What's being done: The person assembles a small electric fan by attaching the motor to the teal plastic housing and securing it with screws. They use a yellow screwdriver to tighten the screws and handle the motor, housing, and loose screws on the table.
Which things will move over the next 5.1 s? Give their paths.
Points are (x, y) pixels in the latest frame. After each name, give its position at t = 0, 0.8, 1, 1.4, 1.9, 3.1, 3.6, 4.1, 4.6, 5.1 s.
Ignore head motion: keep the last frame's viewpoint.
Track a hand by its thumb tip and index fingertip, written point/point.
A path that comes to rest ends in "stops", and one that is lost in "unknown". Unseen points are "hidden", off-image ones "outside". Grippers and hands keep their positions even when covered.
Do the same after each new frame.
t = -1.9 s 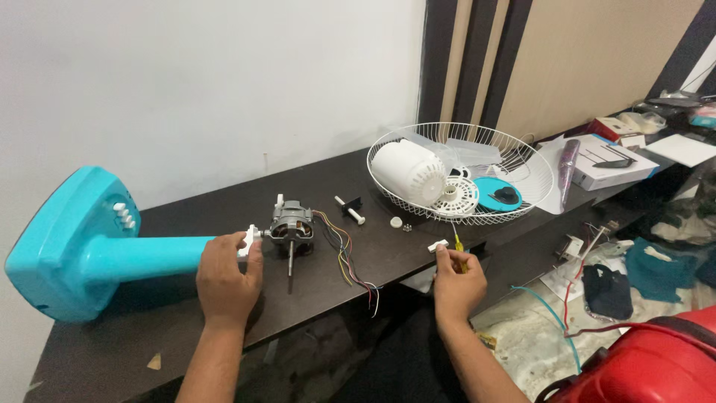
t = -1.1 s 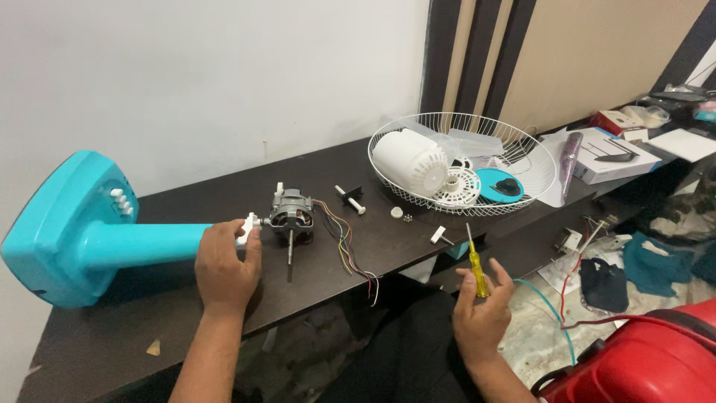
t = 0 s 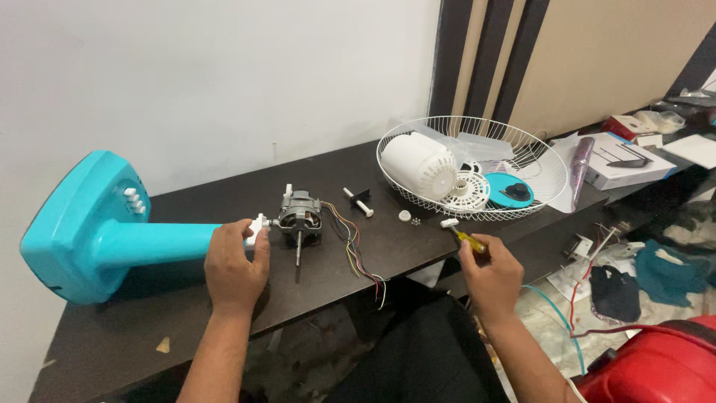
yellow screwdriver: (468, 238) (384, 232) (341, 209) (336, 211) (338, 211) (321, 221) stops
teal fan stand: (114, 236) (114, 236) (114, 236) (114, 236) (114, 236) (112, 246) (111, 248) (109, 253) stops
left hand: (265, 229)/(251, 225) (282, 246)/(261, 219) (271, 245)/(262, 219) (276, 239)/(258, 219) (304, 219)/(280, 177) (312, 223)/(283, 187) (312, 225)/(280, 187) (311, 225)/(277, 187) stops
right hand: (466, 241)/(475, 235) (382, 237)/(397, 234) (340, 215)/(352, 211) (343, 215)/(338, 210) (347, 214)/(339, 214) (324, 225)/(326, 229) (323, 230)/(327, 231) stops

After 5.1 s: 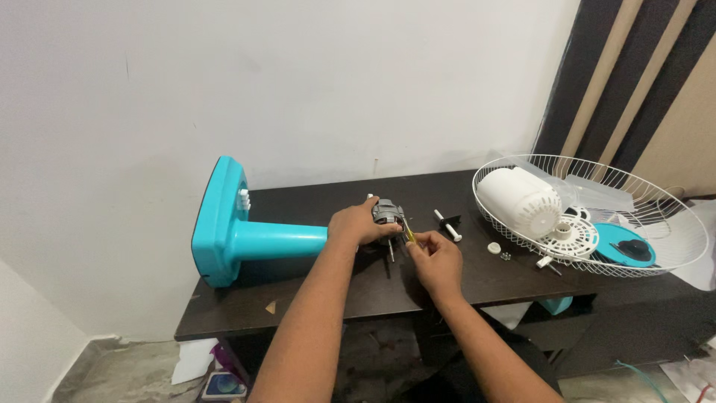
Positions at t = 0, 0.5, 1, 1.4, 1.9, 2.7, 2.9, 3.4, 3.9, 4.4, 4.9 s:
right hand: (410, 244)/(413, 241) (408, 238)/(416, 235) (408, 240)/(411, 233) (408, 231)/(415, 232) (407, 233)/(410, 227) (402, 232)/(409, 223) (402, 241)/(404, 229) (403, 242)/(405, 231) (403, 241)/(406, 231) (402, 243)/(404, 231) (399, 244)/(400, 232)

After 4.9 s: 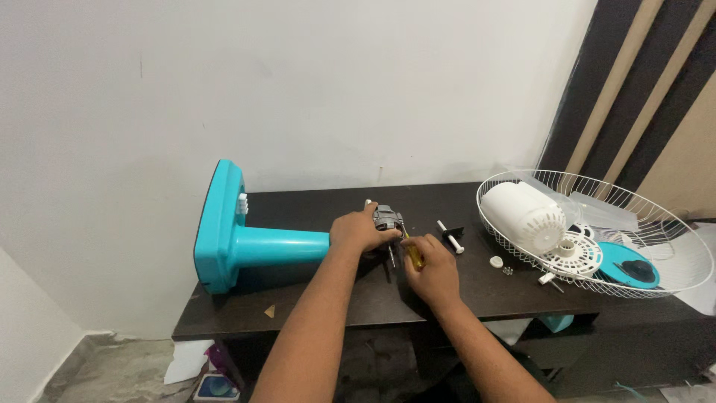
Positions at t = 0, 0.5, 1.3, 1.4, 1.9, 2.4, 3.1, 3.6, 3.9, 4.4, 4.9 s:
yellow screwdriver: (412, 250) (417, 252) (429, 217) stops
right hand: (404, 254)/(405, 242) (410, 248)/(414, 238) (406, 229)/(409, 232) (406, 228)/(410, 232) (412, 233)/(410, 229) (408, 229)/(411, 232) stops

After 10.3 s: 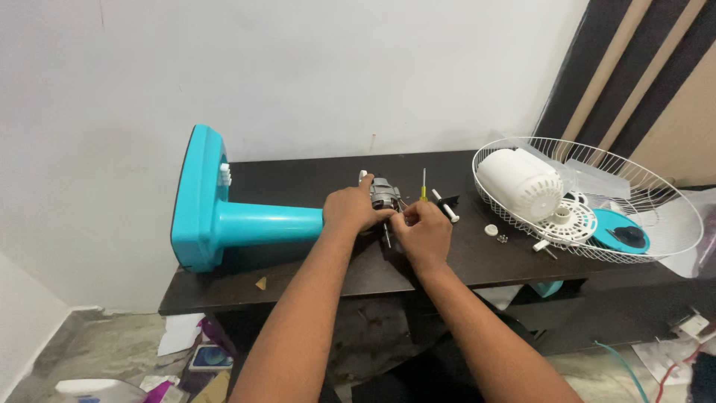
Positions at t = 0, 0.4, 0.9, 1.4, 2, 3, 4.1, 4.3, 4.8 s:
yellow screwdriver: (423, 193) (497, 214) (568, 262) (560, 259) (537, 255) (539, 259) (429, 215) (418, 217) (406, 222)
long metal screw: (398, 209) (460, 213) (528, 261) (518, 252) (514, 249) (520, 252) stops
left hand: (395, 217)/(366, 175) (396, 218)/(367, 176) (396, 218)/(366, 174) (395, 218)/(366, 173) (397, 217)/(366, 173) (396, 218)/(366, 175) (390, 219)/(361, 181) (378, 198)/(361, 181) (371, 199)/(360, 189)
right hand: (396, 214)/(408, 218) (460, 223)/(466, 224) (528, 267)/(534, 269) (525, 260)/(532, 256) (509, 264)/(516, 253) (507, 266)/(516, 257) (406, 208)/(418, 206) (403, 210)/(408, 210) (378, 227)/(394, 216)

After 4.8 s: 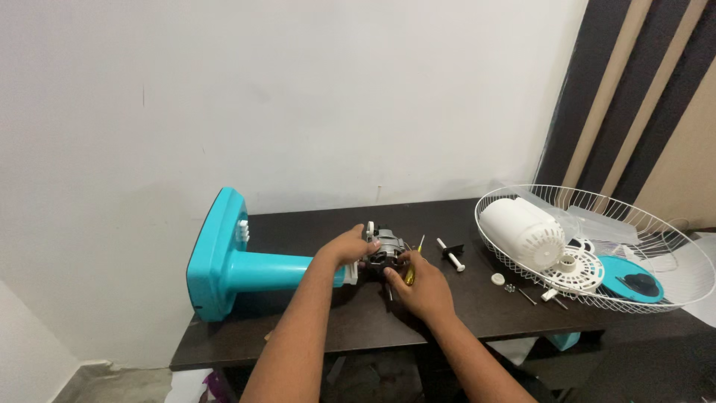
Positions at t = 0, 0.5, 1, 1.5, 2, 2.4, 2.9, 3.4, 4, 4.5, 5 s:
yellow screwdriver: (414, 266) (410, 266) (403, 268) (403, 270) (405, 268) (402, 261) (409, 258) (420, 245) (357, 290) stops
teal fan stand: (239, 265) (238, 266) (238, 265) (241, 265) (236, 271) (232, 279) (238, 280) stops
left hand: (381, 244)/(370, 234) (381, 246)/(376, 250) (382, 243)/(373, 235) (382, 246)/(375, 246) (345, 271)/(347, 267) (336, 289)/(336, 278) (335, 297)/(329, 276) (329, 295)/(331, 273) (328, 287)/(328, 271) stops
right hand: (387, 271)/(402, 261) (381, 278)/(400, 263) (383, 288)/(396, 261) (385, 288)/(396, 262) (386, 283)/(392, 266) (389, 281)/(390, 268) (388, 272)/(394, 259) (394, 265)/(401, 252) (358, 301)/(361, 285) (368, 297)/(365, 290) (362, 297)/(364, 296)

